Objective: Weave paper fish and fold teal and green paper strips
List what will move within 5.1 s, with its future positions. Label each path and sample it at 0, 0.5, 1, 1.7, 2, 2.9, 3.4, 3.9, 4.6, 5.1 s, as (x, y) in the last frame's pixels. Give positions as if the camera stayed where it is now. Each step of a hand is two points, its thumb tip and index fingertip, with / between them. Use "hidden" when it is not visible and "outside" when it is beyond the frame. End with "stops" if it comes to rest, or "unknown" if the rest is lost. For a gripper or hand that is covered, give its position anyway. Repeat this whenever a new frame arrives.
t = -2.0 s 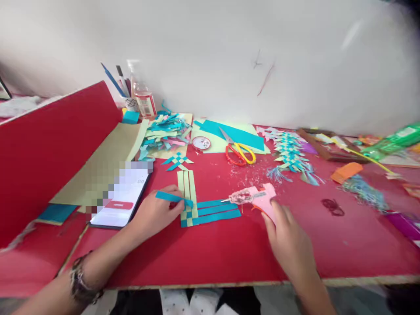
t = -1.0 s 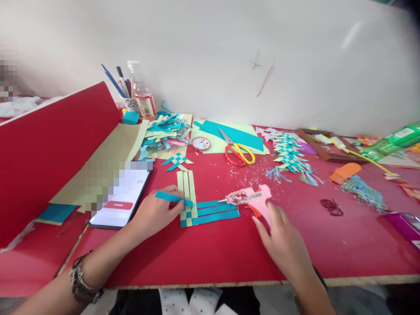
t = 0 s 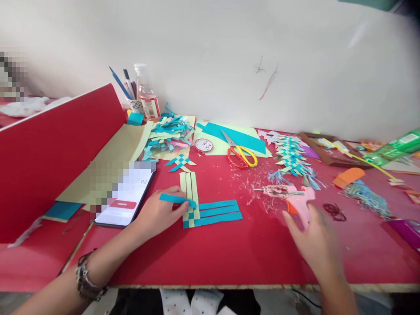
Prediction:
left hand: (187, 202)/(187, 208) (187, 204)/(187, 210) (185, 205)/(186, 208) (184, 205)/(187, 209) (186, 206)/(191, 208) (184, 206)/(197, 207) (188, 207)/(197, 208) (191, 209)/(198, 212) (190, 208)/(193, 211) (191, 210)/(193, 213)
right hand: (286, 213)/(303, 204) (294, 206)/(291, 201) (219, 207)/(209, 205) (223, 209)/(214, 205) (213, 222)/(205, 207) (210, 228)/(205, 209) (208, 228)/(207, 202) (211, 230)/(208, 206) (223, 218)/(219, 206) (225, 214)/(221, 208)

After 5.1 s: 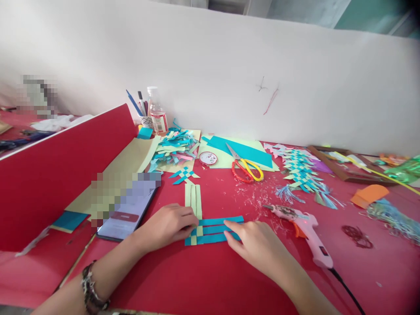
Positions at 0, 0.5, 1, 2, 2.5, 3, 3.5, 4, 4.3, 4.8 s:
woven teal and green paper strips: (197, 232) (197, 232) (197, 232) (199, 230) (198, 230) (198, 231) (198, 229) (200, 240) (195, 231) (199, 220)
left hand: (193, 226)/(195, 229) (191, 225)/(199, 222) (190, 228)/(198, 218) (191, 222)/(198, 200) (191, 216)/(194, 199) (191, 214)/(194, 197) (190, 217)/(195, 202) (190, 215)/(191, 193) (195, 217)/(190, 185) (194, 214)/(194, 220)
right hand: (230, 231)/(225, 224) (233, 225)/(231, 223) (232, 225)/(231, 224) (234, 220)/(234, 222) (228, 228)/(219, 218) (217, 232)/(208, 210) (195, 198)/(188, 179) (193, 189)/(187, 181) (194, 181)/(189, 176) (190, 163)/(188, 164)

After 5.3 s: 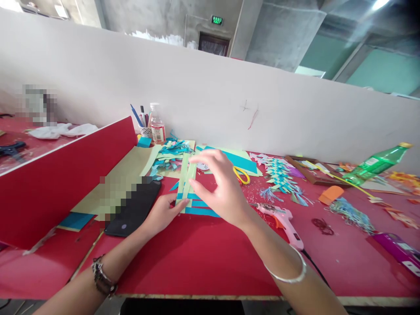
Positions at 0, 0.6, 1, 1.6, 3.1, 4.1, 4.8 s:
pink hot glue gun: (282, 217) (280, 216) (297, 203) (284, 202) stops
woven teal and green paper strips: (186, 201) (170, 186) (173, 187) (185, 200) (193, 207) (198, 195) (193, 195)
left hand: (189, 200)/(182, 211) (175, 186)/(176, 192) (179, 190)/(177, 196) (194, 207)/(194, 206) (190, 201)/(193, 203) (204, 206)/(207, 208) (204, 206)/(203, 208)
right hand: (194, 179)/(189, 166) (288, 231)/(289, 227) (300, 210)/(303, 209) (246, 200)/(242, 187) (217, 217)/(215, 214) (207, 219)/(204, 223) (221, 206)/(222, 208)

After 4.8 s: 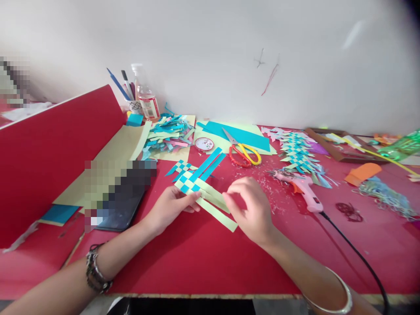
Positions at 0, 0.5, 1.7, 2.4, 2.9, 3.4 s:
woven teal and green paper strips: (188, 183) (198, 190) (195, 188) (181, 177) (174, 170) (190, 179)
left hand: (203, 196)/(202, 198) (209, 202)/(212, 200) (207, 200)/(209, 196) (191, 184)/(189, 195) (176, 179)/(180, 181) (195, 190)/(198, 188)
right hand: (224, 197)/(225, 199) (210, 206)/(212, 214) (216, 206)/(213, 209) (254, 171)/(253, 176) (235, 184)/(233, 184) (257, 170)/(229, 189)

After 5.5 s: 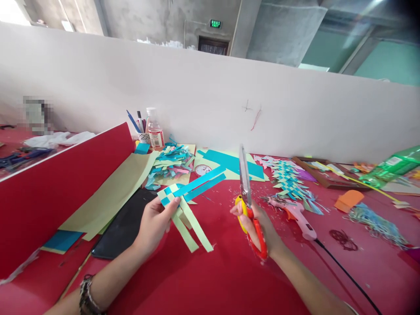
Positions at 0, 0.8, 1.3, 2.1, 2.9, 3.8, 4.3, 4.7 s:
woven teal and green paper strips: (172, 196) (166, 195) (170, 194) (182, 198) (185, 201) (184, 184) (180, 187) (178, 188)
red and yellow scissors: (247, 206) (223, 220) (226, 218) (227, 214) (228, 212) (231, 208) stops
left hand: (181, 198)/(178, 205) (175, 197)/(175, 199) (177, 194)/(180, 192) (154, 207)/(142, 186) (188, 207)/(181, 180) (189, 195)/(190, 201) (181, 197)/(186, 195) (185, 192)/(185, 193)
right hand: (238, 216)/(237, 212) (224, 233)/(226, 219) (225, 230)/(228, 219) (226, 225)/(231, 215) (227, 222)/(233, 214) (230, 220)/(234, 212) stops

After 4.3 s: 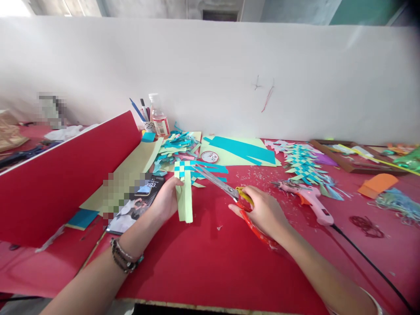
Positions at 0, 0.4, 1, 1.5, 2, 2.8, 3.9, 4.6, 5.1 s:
woven teal and green paper strips: (183, 171) (182, 173) (178, 171) (184, 175) (176, 173) (182, 179) (191, 184) stops
left hand: (185, 181)/(189, 180) (188, 176)/(189, 178) (186, 174)/(187, 174) (191, 179)/(192, 176) (181, 170)/(182, 178) (186, 174)/(186, 178) (197, 182)/(197, 184) (199, 185)/(198, 188) (199, 185)/(198, 188)
right hand: (234, 204)/(239, 198) (237, 203)/(241, 197) (233, 207)/(237, 195) (229, 210)/(235, 197) (232, 210)/(236, 198) (230, 208)/(236, 196) (236, 207)/(238, 194) (242, 209)/(241, 202) (238, 210)/(240, 203)

